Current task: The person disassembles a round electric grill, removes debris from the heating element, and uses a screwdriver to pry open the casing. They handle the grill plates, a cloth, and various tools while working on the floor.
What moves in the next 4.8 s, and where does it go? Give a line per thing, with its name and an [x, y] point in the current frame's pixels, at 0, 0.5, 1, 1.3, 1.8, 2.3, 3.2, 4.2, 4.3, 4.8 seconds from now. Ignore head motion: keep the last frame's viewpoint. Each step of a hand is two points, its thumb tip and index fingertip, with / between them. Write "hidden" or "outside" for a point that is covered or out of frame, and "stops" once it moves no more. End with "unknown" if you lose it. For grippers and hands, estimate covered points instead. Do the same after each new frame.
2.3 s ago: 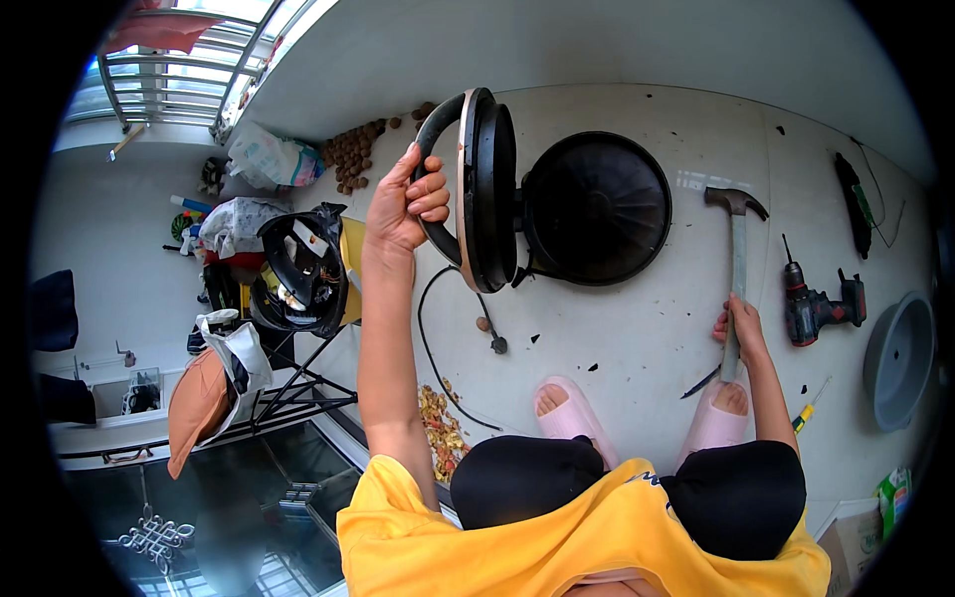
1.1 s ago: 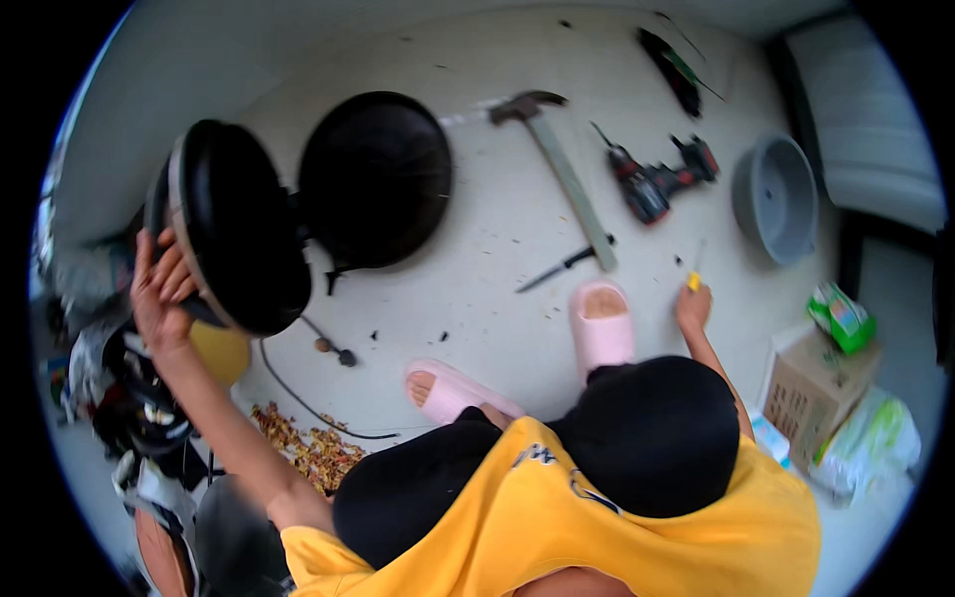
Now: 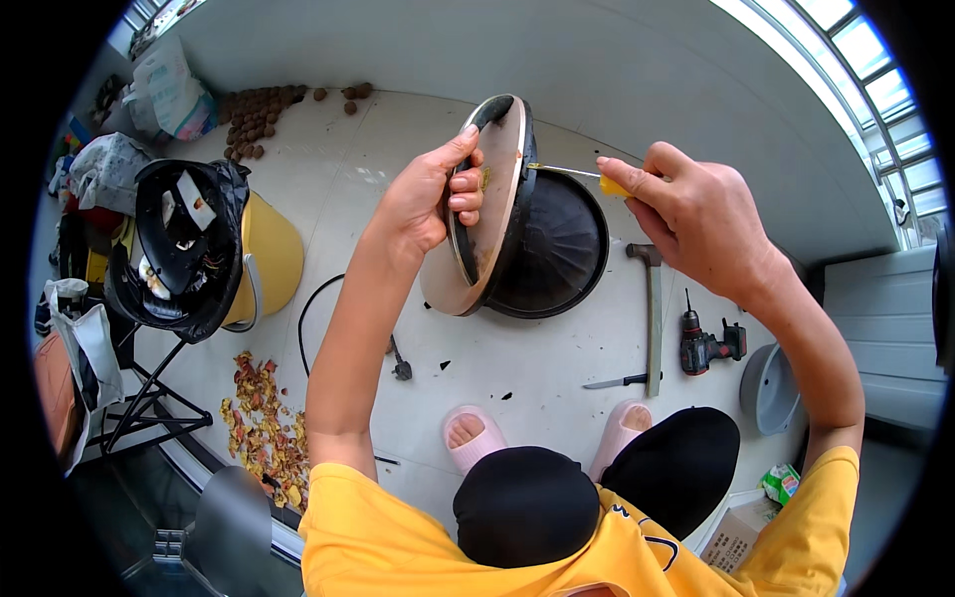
round hinged electric grill: [515, 224] [511, 225] [498, 230] [505, 234] [523, 243] [525, 249] [500, 254] [510, 273] [518, 278] [518, 278]
yellow and green screwdriver: [612, 184] [592, 184] [595, 204] [597, 215] [652, 257] [669, 263] [636, 239] [607, 352] [604, 355] [616, 355]
left hand: [471, 125]/[477, 158] [490, 147]/[487, 183] [557, 202]/[536, 229] [560, 199]/[536, 225] [564, 209]/[537, 239] [561, 205]/[550, 234] [544, 218]/[530, 238] [593, 330]/[580, 290] [569, 270]/[570, 230] [556, 270]/[562, 239]
right hand: [644, 192]/[610, 166] [649, 177]/[621, 167] [628, 203]/[628, 205] [647, 203]/[639, 202] [673, 263]/[644, 239] [645, 274]/[639, 249] [632, 264]/[628, 252] [603, 356]/[609, 378] [599, 359]/[605, 379] [605, 353]/[614, 380]

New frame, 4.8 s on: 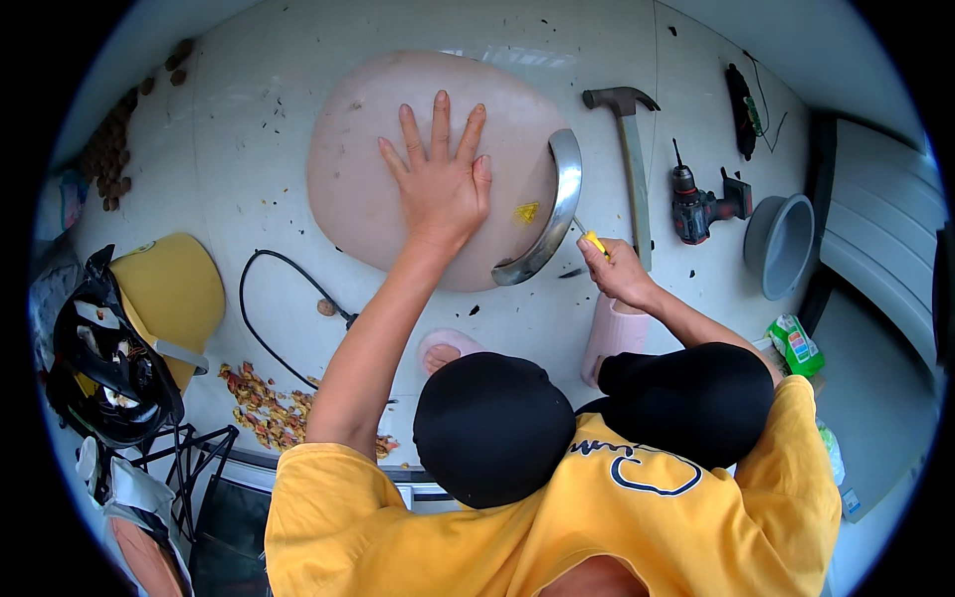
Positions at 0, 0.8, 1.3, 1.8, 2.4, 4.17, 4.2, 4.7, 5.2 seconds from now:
round hinged electric grill: [443, 170] [479, 177] [447, 177] [426, 173] [429, 185] [480, 173] [481, 171] [480, 165] [420, 154]
yellow and green screwdriver: [592, 240] [570, 258] [565, 274] [559, 285] [582, 311] [598, 302] [598, 301] [603, 289] [559, 299]
left hand: [484, 159]/[481, 112] [533, 288]/[494, 193] [463, 218]/[420, 199] [492, 236]/[443, 193] [530, 236]/[506, 238] [493, 146]/[471, 157] [492, 135]/[471, 149] [470, 127]/[461, 146] [328, 130]/[328, 138]
right hand: [578, 243]/[595, 271] [573, 273]/[581, 284] [572, 298]/[572, 310] [559, 269]/[557, 300] [558, 255]/[564, 278] [604, 282]/[601, 320] [603, 282]/[601, 320] [605, 268]/[608, 307] [556, 277]/[568, 322]

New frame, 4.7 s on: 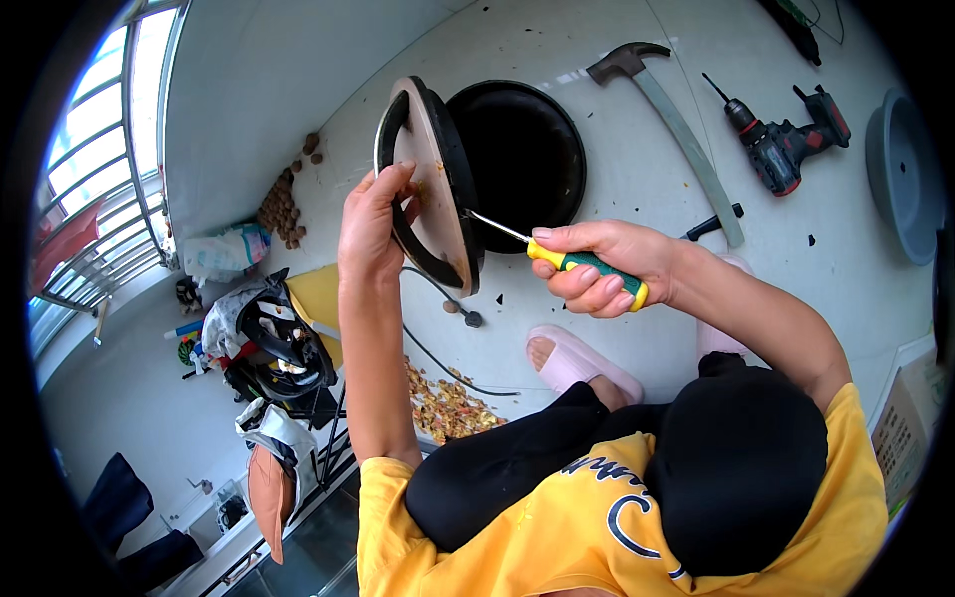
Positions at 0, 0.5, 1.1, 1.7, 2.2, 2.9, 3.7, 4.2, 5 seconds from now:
round hinged electric grill: [477, 176] [444, 179] [434, 178] [472, 179] [475, 172] [448, 162] [471, 168] [443, 152] [428, 193]
yellow and green screwdriver: [543, 251] [472, 261] [446, 248] [501, 254] [481, 271] [422, 202] [599, 206] [595, 219] [480, 295]
left hand: [405, 163]/[405, 176] [334, 194]/[338, 197] [336, 193]/[350, 193] [435, 182]/[435, 196] [409, 174]/[409, 191] [355, 127]/[348, 114] [418, 119]/[402, 99] [305, 109]/[307, 124] [314, 289]/[319, 308]
right hand: [541, 231]/[557, 269] [466, 244]/[488, 280] [437, 232]/[457, 256] [491, 234]/[506, 267] [470, 235]/[478, 272] [379, 187]/[388, 190] [619, 191]/[612, 230] [604, 231]/[590, 232] [511, 301]/[457, 280]

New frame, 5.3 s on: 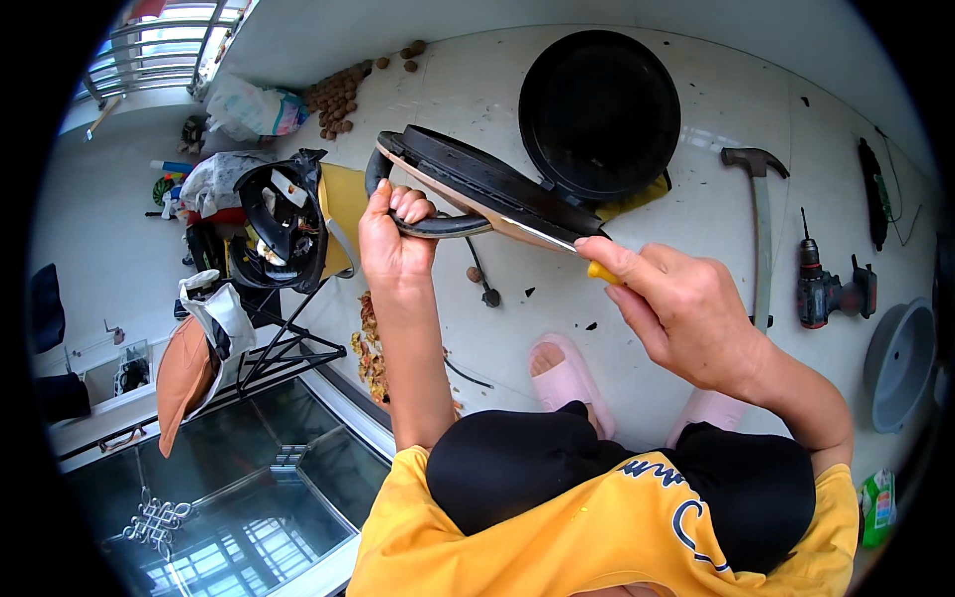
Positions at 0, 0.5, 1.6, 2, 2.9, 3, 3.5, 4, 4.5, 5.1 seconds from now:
round hinged electric grill: [545, 157] [578, 153] [592, 169] [542, 188] [544, 199] [543, 198] [538, 192] [548, 179] [566, 190] [574, 215]
yellow and green screwdriver: [600, 269] [695, 296] [740, 229] [715, 225] [727, 175] [728, 179] [729, 236] [713, 292] [758, 157] [723, 213]
left hand: [379, 179]/[385, 197] [455, 163]/[454, 172] [456, 132]/[445, 122] [357, 181]/[349, 202] [365, 251]/[382, 240] [362, 249]/[380, 237] [353, 215]/[377, 206] [434, 111]/[445, 95] [526, 102]/[527, 94] [500, 174]/[509, 147]
right hand: [633, 291]/[595, 245] [725, 321]/[699, 270] [745, 241]/[740, 217] [720, 235]/[718, 216] [727, 180]/[731, 173] [729, 183]/[733, 178] [729, 240]/[732, 242] [719, 304]/[714, 295] [782, 177]/[748, 128] [734, 224]/[720, 199]

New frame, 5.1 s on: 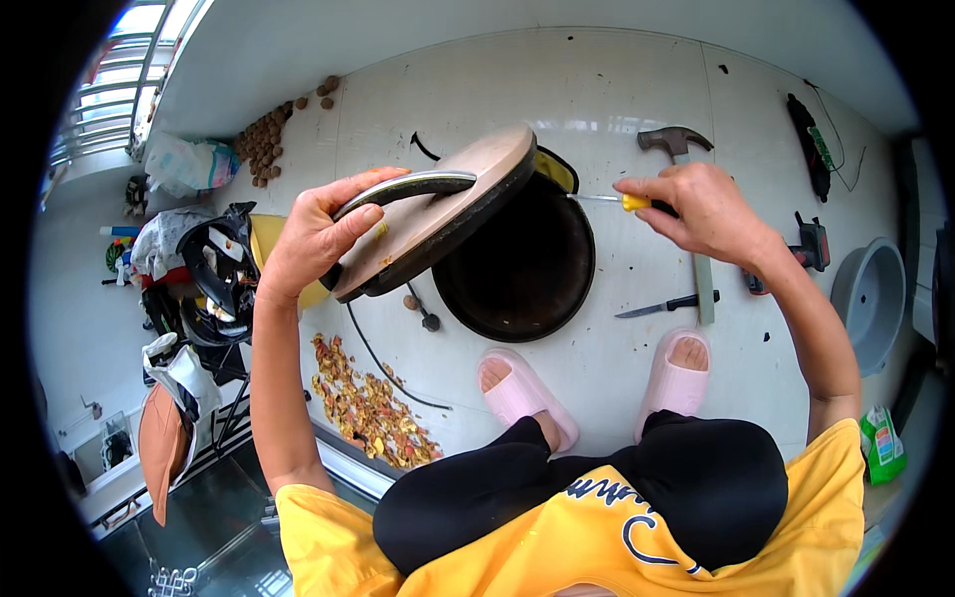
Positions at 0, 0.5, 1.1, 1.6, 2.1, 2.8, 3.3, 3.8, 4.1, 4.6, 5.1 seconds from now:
round hinged electric grill: [470, 236] [505, 234] [458, 187] [413, 176] [450, 241] [437, 170] [390, 158] [374, 176] [368, 178] [375, 179] [377, 174]
yellow and green screwdriver: [634, 201] [648, 161] [649, 122] [586, 108] [585, 140] [556, 101] [479, 72] [336, 54] [332, 57] [318, 58] [346, 78]
left hand: [387, 211]/[399, 180] [414, 287]/[419, 236] [307, 119]/[324, 118] [250, 75]/[265, 94] [294, 350]/[286, 334] [368, 77]/[337, 107] [368, 52]/[342, 107] [366, 50]/[360, 98] [365, 50]/[356, 105] [369, 50]/[371, 95] [386, 30]/[359, 87]
right hand: [647, 210]/[629, 187] [658, 169]/[636, 144] [669, 135]/[648, 98] [603, 117]/[593, 108] [609, 150]/[585, 134] [620, 112]/[552, 73] [560, 65]/[454, 37] [374, 15]/[314, 44] [361, 24]/[322, 48] [324, 25]/[318, 43] [386, 53]/[368, 48]

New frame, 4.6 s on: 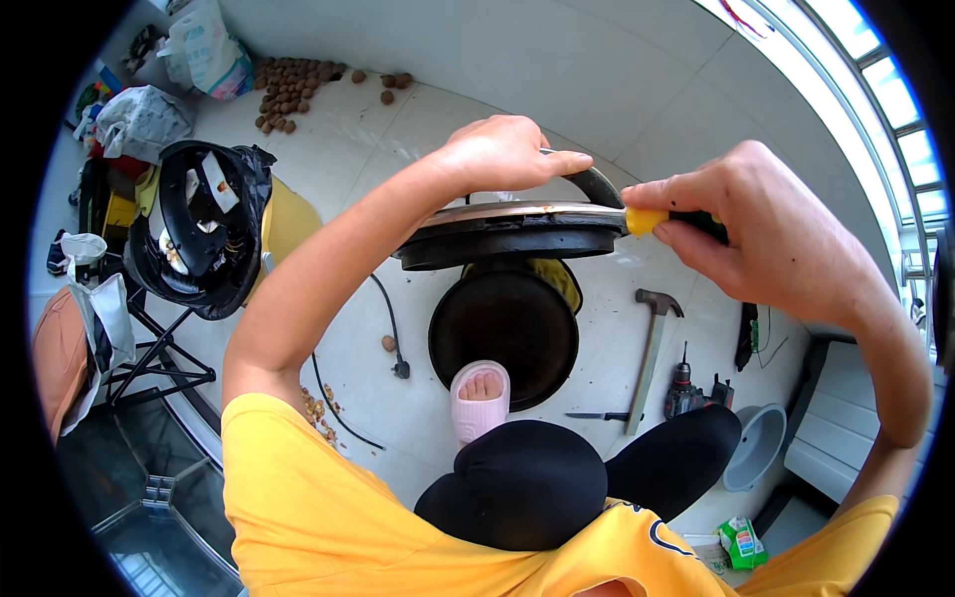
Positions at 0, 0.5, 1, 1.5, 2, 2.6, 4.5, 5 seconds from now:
round hinged electric grill: [507, 266] [517, 266] [519, 275] [504, 262] [500, 244] [509, 252] [567, 321] [568, 301]
yellow and green screwdriver: [643, 219] [614, 223] [595, 204] [571, 181] [555, 117] hidden [701, 320] [749, 385]
left hand: [588, 167]/[533, 182] [605, 160]/[537, 173] [588, 135]/[549, 179] [556, 117]/[515, 156] [422, 93]/[434, 141] [428, 98]/[432, 124] [561, 243]/[561, 173] [546, 259]/[540, 185]
right hand: [681, 221]/[648, 205] [664, 250]/[653, 229] [653, 219]/[646, 226] [599, 146]/[607, 137] [571, 7]/[580, 23] [416, 5]/[436, 15] [695, 293]/[704, 276] [785, 449]/[774, 441]

